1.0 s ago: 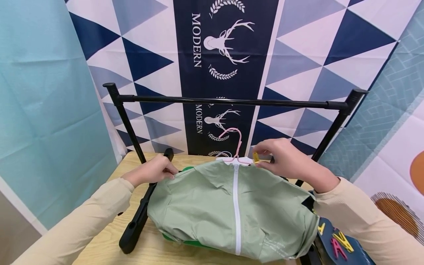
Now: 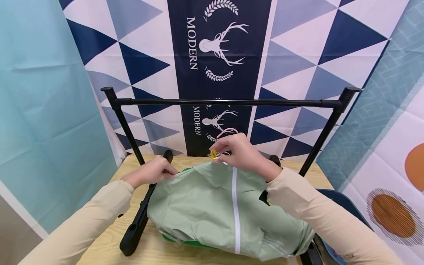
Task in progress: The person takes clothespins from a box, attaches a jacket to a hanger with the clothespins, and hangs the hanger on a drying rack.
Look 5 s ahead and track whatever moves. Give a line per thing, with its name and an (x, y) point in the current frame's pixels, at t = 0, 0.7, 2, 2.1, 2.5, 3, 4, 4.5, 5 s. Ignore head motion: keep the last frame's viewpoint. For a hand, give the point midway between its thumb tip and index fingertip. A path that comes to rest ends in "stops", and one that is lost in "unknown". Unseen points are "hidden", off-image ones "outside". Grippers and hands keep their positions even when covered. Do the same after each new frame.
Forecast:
yellow clothespin: (214, 155) (198, 163) (193, 167) stops
right hand: (220, 157) (202, 157) (205, 160) (208, 160) (225, 168) (247, 172) (262, 172) (276, 172) (291, 171)

